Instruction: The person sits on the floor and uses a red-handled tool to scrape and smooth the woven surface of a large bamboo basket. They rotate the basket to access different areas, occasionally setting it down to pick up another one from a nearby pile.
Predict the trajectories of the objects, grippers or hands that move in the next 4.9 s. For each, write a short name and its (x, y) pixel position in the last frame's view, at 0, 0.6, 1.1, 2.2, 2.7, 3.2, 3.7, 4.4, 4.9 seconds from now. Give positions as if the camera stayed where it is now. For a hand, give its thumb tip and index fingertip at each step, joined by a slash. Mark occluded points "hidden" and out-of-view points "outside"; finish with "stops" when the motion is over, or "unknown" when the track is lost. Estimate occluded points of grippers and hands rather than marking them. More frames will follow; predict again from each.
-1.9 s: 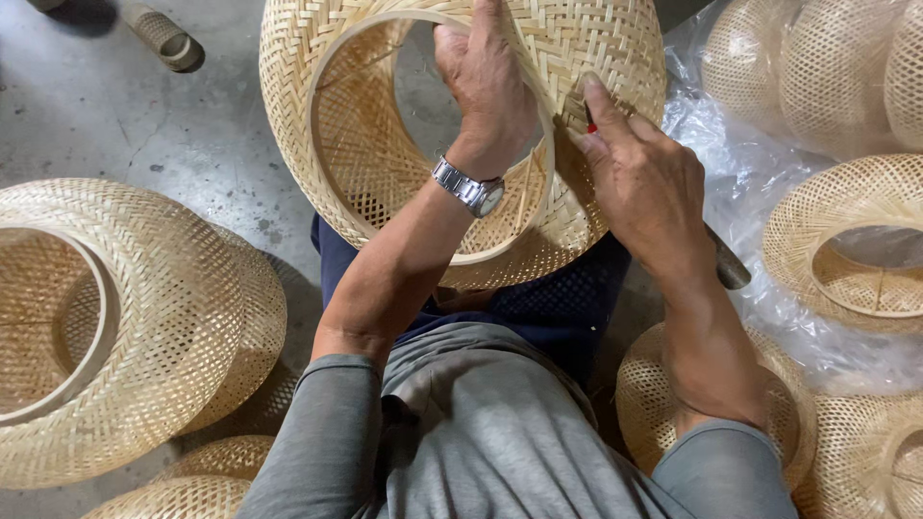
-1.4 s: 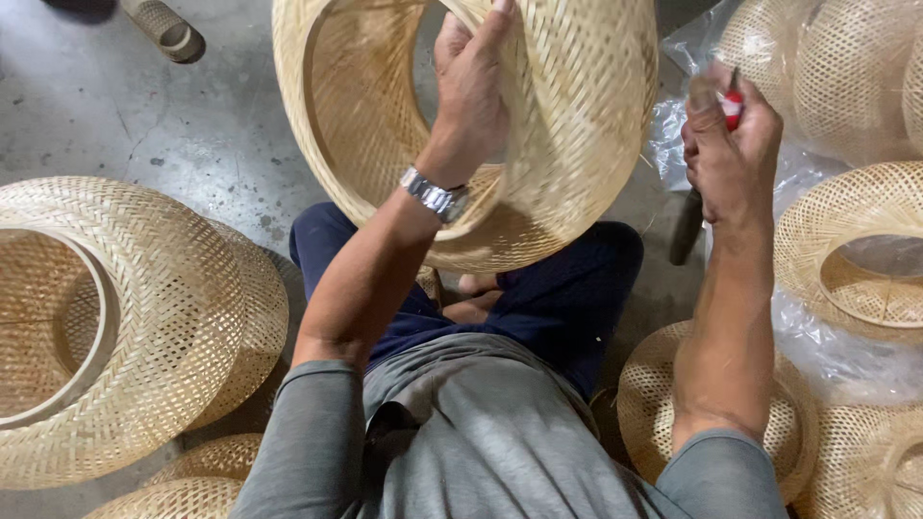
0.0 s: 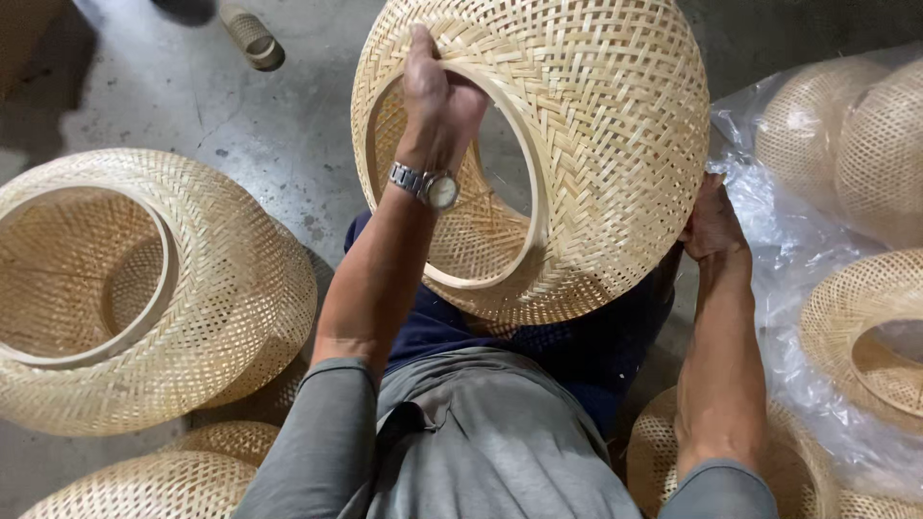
round woven bamboo basket: (531, 151) (506, 117) (523, 131) (530, 165) (526, 171) (511, 160) (497, 140) stops
knife with red grip and long dark handle: (689, 231) (564, 328) (684, 234) (658, 206) (634, 209) (649, 200) (637, 211) stops
left hand: (415, 25)/(452, 10) outside (506, 47)/(522, 43) (464, 110)/(488, 112) (453, 114)/(480, 116) (456, 122)/(483, 110) (470, 133)/(493, 123) (492, 150)/(509, 131) (488, 143)/(504, 138)
right hand: (718, 168)/(662, 169) (572, 282)/(568, 283) (688, 179)/(676, 183) (627, 221)/(613, 180) (611, 223)/(610, 197) (635, 207)/(626, 177) (612, 199)/(640, 142) (618, 203)/(634, 164) (631, 209)/(647, 171)

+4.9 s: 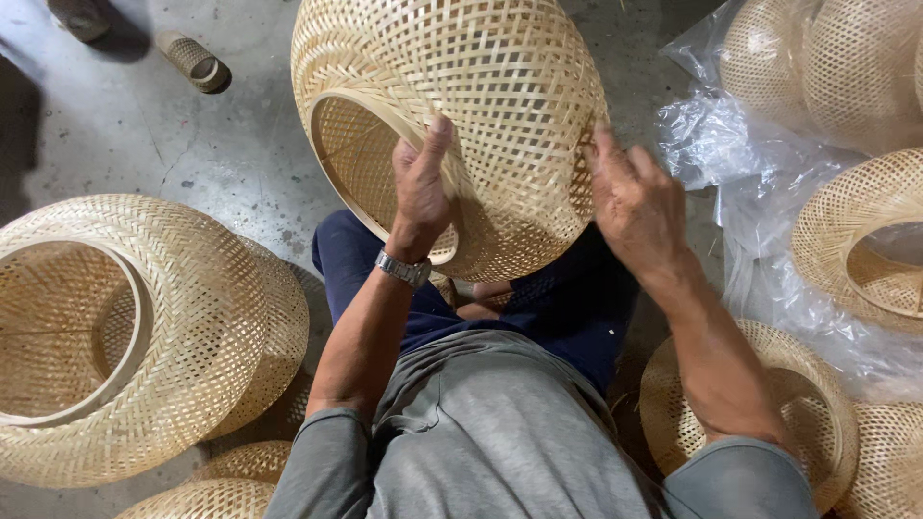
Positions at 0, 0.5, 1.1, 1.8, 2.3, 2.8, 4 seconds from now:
knife with red grip and long dark handle: (597, 173) (586, 181) (623, 194) (661, 208) (594, 187) (576, 165) (594, 173)
left hand: (437, 126)/(454, 118) (428, 135)/(445, 109) (449, 147)/(457, 122) (423, 141)/(434, 115) (418, 140)/(430, 115) (438, 153)/(443, 126) (414, 130)/(431, 102)
right hand: (594, 166)/(602, 124) (573, 184)/(590, 125) (550, 181)/(564, 122) (659, 133)/(669, 91) (575, 189)/(587, 124) (563, 165)/(570, 115) (564, 183)/(593, 103)

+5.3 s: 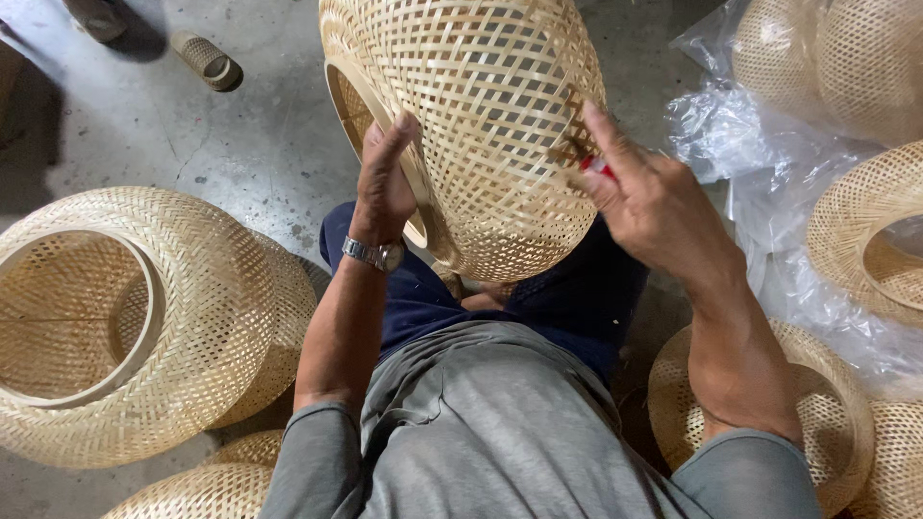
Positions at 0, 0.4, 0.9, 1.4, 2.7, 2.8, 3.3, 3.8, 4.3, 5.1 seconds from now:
round woven bamboo basket: (464, 123) (477, 131) (497, 139) (498, 129) (533, 99) (524, 98) (518, 112) (518, 99) (534, 120) (503, 126)
knife with red grip and long dark handle: (603, 170) (686, 157) (624, 147) (629, 143) (631, 155) (636, 151) (627, 181) (618, 166) (638, 168) (675, 139)
left hand: (403, 119)/(423, 88) (389, 107)/(411, 84) (400, 128)/(429, 101) (347, 46)/(420, 68) (393, 86)/(419, 127) (378, 64)/(423, 104) (418, 85)/(441, 106) (402, 119)/(419, 133) (429, 61)/(455, 69) (426, 60)/(449, 66)
right hand: (584, 179)/(597, 112) (654, 89)/(659, 74) (628, 50)/(605, 91) (610, 105)/(604, 109) (649, 72)/(626, 110) (643, 84)/(631, 116) (643, 95)/(604, 126) (620, 76)/(612, 100) (635, 89)/(630, 120) (557, 148)/(554, 76)

